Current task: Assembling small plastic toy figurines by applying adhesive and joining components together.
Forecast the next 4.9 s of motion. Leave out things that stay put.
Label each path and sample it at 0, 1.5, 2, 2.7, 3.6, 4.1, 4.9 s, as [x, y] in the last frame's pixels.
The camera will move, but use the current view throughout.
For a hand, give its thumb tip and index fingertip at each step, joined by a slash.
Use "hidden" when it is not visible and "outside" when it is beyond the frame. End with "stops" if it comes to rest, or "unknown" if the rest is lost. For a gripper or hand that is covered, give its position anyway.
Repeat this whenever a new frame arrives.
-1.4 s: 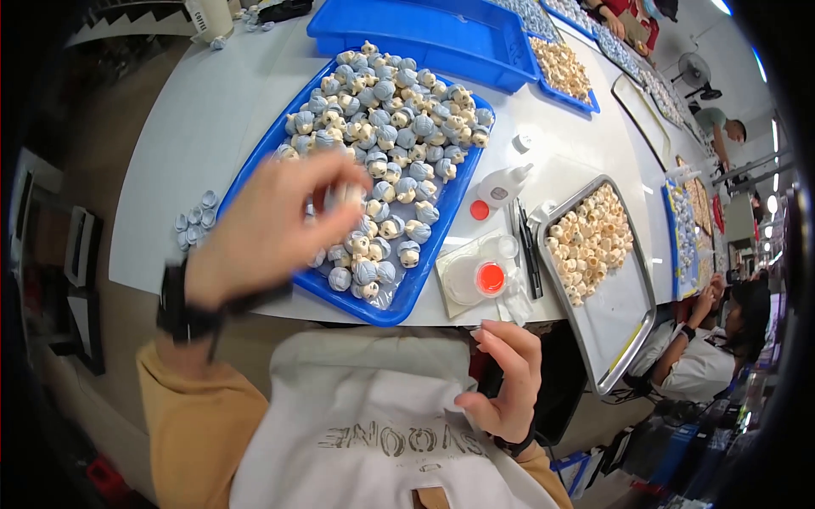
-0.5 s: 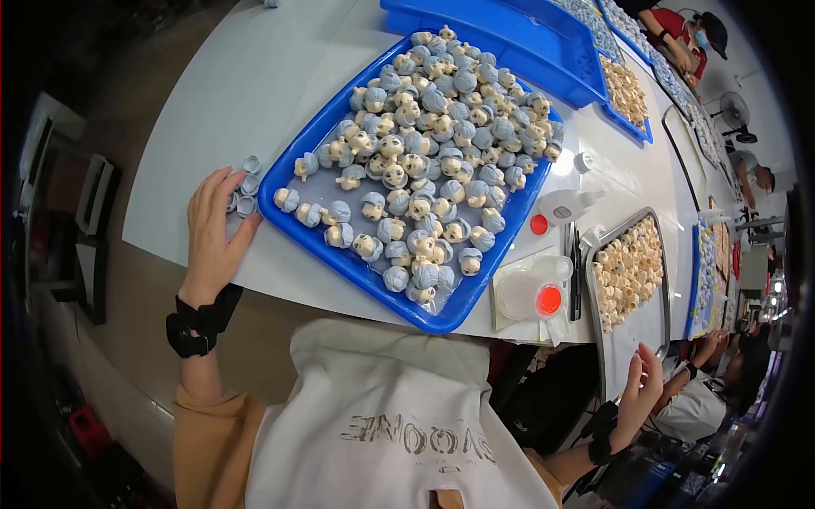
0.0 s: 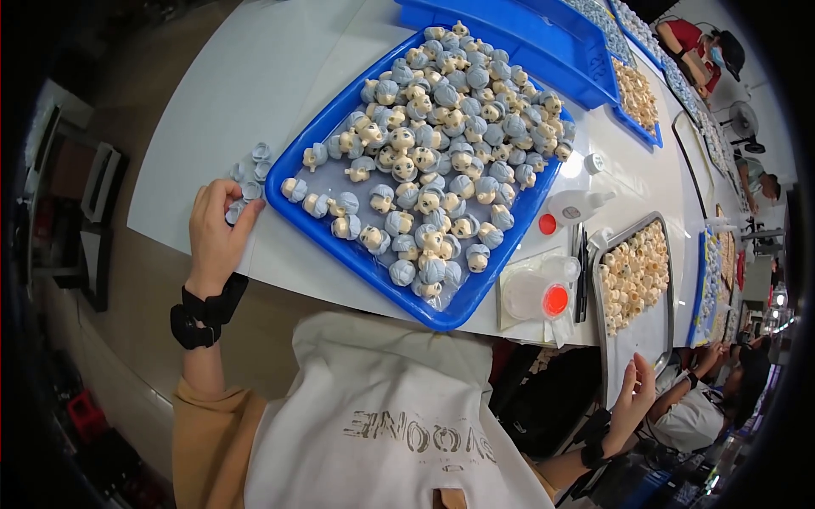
bunch of light blue hair caps: [238, 207] [452, 383] [431, 374] hidden [478, 403] [476, 377] [468, 378]
cream doll face piece: hidden [527, 452] [445, 399] [395, 423] [573, 311] [565, 308] [458, 386]
left hand: [255, 203]/[239, 194] [433, 394]/[453, 373] [432, 391]/[450, 364] [373, 408]/[384, 380] [384, 342]/[402, 331] [392, 353]/[406, 333] [443, 387]/[436, 357]
right hand: [635, 366]/[639, 356] [534, 436]/[535, 423] [441, 407]/[450, 385] [386, 430]/[413, 419] [573, 320]/[581, 307] [565, 317]/[575, 309] [463, 397]/[476, 381]

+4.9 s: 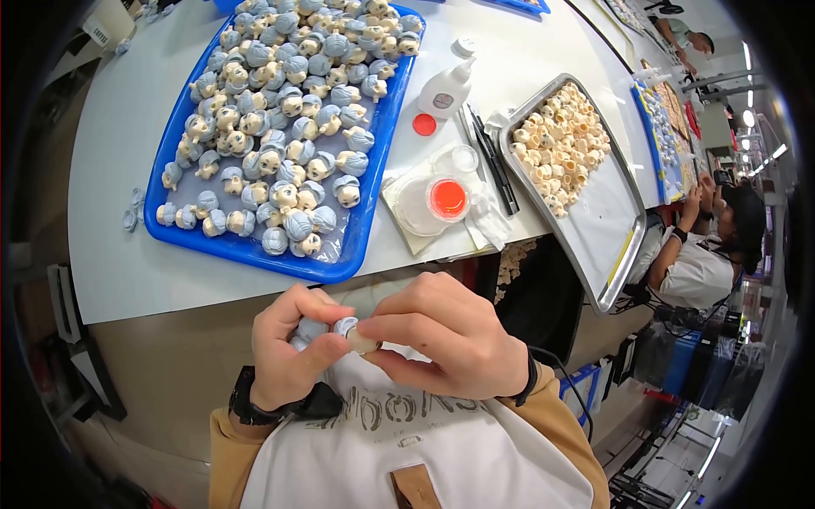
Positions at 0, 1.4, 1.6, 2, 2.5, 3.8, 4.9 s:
bunch of light blue hair caps: [323, 332] [162, 191] [202, 281] [357, 340] [311, 314] [321, 332] [300, 325]
cream doll face piece: hidden [582, 176] [601, 196] [388, 341] [469, 202] [355, 336] hidden
left hand: [348, 346]/[341, 314] [202, 168]/[189, 155] [230, 284]/[235, 229] [371, 345]/[403, 329] [302, 293]/[344, 287] [354, 342]/[360, 318] [274, 265]/[319, 260]
right hand: [382, 349]/[374, 328] [585, 181]/[587, 171] [600, 201]/[603, 184] [412, 339]/[399, 327] [479, 213]/[475, 192] [361, 351]/[351, 299] [554, 262]/[565, 238]

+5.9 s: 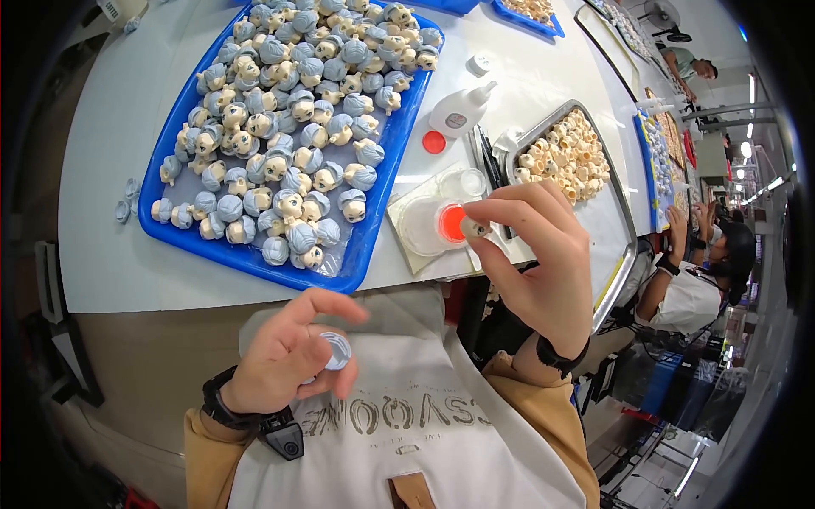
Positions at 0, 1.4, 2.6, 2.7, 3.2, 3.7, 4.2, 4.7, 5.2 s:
bunch of light blue hair caps: [331, 351] [321, 340] [210, 247] [216, 277] [345, 345] [367, 363] [356, 360] [353, 340] [360, 327]
cream doll face piece: [474, 228] [364, 342] hidden hidden hidden hidden hidden hidden hidden
cream doll face piece: hidden hidden hidden hidden [575, 237] [386, 347] [372, 350] [479, 230] [473, 227]
left hand: [322, 327]/[365, 313] [350, 357]/[349, 290] [205, 176]/[255, 163] [212, 217]/[263, 180] [349, 319]/[387, 330] [370, 339]/[401, 349] [359, 330]/[380, 355] [344, 344]/[371, 314] [345, 338]/[360, 295]
right hand: [488, 239]/[484, 218] [364, 375]/[365, 316] [518, 287]/[558, 234] [587, 251]/[605, 223] [576, 240]/[582, 232] [388, 361]/[391, 337] [399, 355]/[380, 331] [487, 242]/[495, 222] [479, 238]/[487, 219]

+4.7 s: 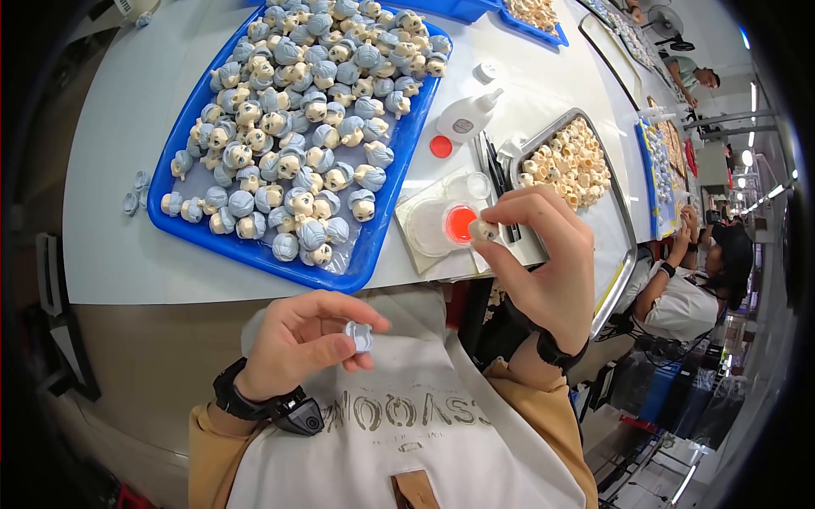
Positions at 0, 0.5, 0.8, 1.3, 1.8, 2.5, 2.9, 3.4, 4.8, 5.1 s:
bunch of light blue hair caps: [359, 336] [367, 324] [364, 320] [373, 326] [373, 331] hidden hidden hidden hidden hidden
cream doll face piece: [483, 230] [476, 228] [479, 234] [392, 335] [387, 331] [336, 230] hidden hidden hidden hidden
left hand: [350, 339]/[377, 311] [352, 334]/[367, 293] [351, 341]/[359, 293] [365, 350]/[370, 299] [362, 320]/[378, 289] [146, 253]/[109, 205] [136, 205]/[137, 162] [125, 164]/[124, 160] unknown
right hand: [489, 242]/[498, 223] [482, 239]/[490, 221] [483, 248]/[497, 231] [407, 350]/[413, 331] [378, 358]/[388, 310] [337, 249]/[339, 208] [290, 328]/[277, 282] [269, 378]/[271, 366] [266, 389]/[267, 376] [269, 390]/[273, 380]

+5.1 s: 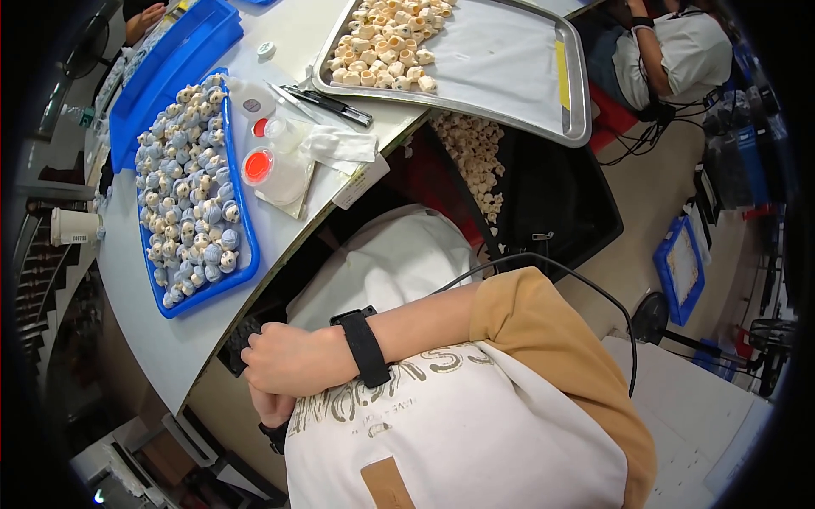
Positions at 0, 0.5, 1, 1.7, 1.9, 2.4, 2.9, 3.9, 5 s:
right hand: [282, 381]/[282, 372] [284, 382]/[282, 372] [288, 379]/[278, 370] [304, 383]/[293, 373] [305, 382]/[296, 374] [304, 388]/[296, 377] [338, 350]/[336, 344] [335, 327]/[332, 319] [303, 315]/[267, 291]

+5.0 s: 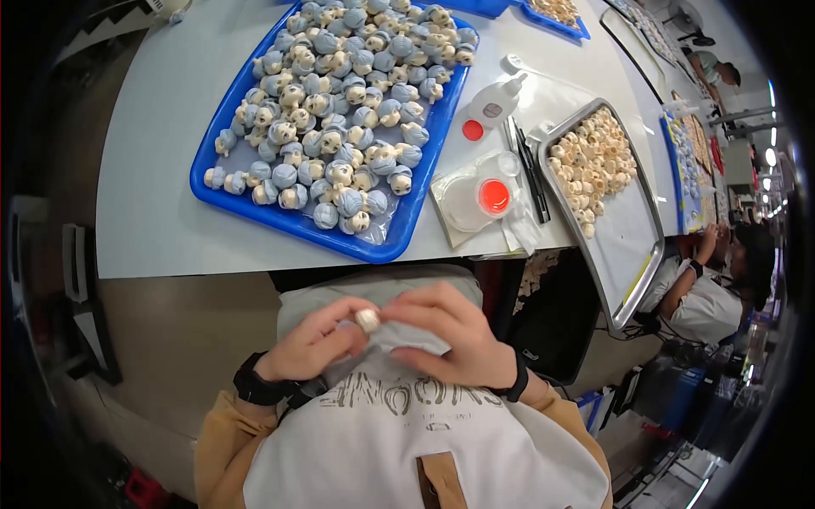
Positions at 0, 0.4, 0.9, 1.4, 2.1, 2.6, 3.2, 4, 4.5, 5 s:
bunch of light blue hair caps: hidden [360, 355] [368, 321] [361, 317] [366, 299] [371, 281] [369, 302] [358, 315] [347, 257] [387, 297]
cream doll face piece: [367, 319] [385, 366] [475, 322] [500, 201] [499, 204] [510, 220] [416, 303] [390, 321] hidden hidden
left hand: [357, 332]/[376, 317] [370, 373]/[392, 371] [381, 305]/[409, 313] [369, 312]/[403, 300] [369, 299]/[401, 279] [365, 287]/[389, 258] [393, 317]/[400, 279] [384, 331]/[388, 310] [349, 265]/[377, 214] [394, 287]/[417, 298]
right hand: [403, 338]/[395, 301] [400, 383]/[378, 345] [471, 331]/[468, 308] [506, 212]/[503, 185] [505, 215]/[499, 186] [501, 235]/[517, 207] [424, 322]/[423, 283] [393, 357]/[398, 290] [583, 228]/[589, 226] [429, 316]/[402, 270]

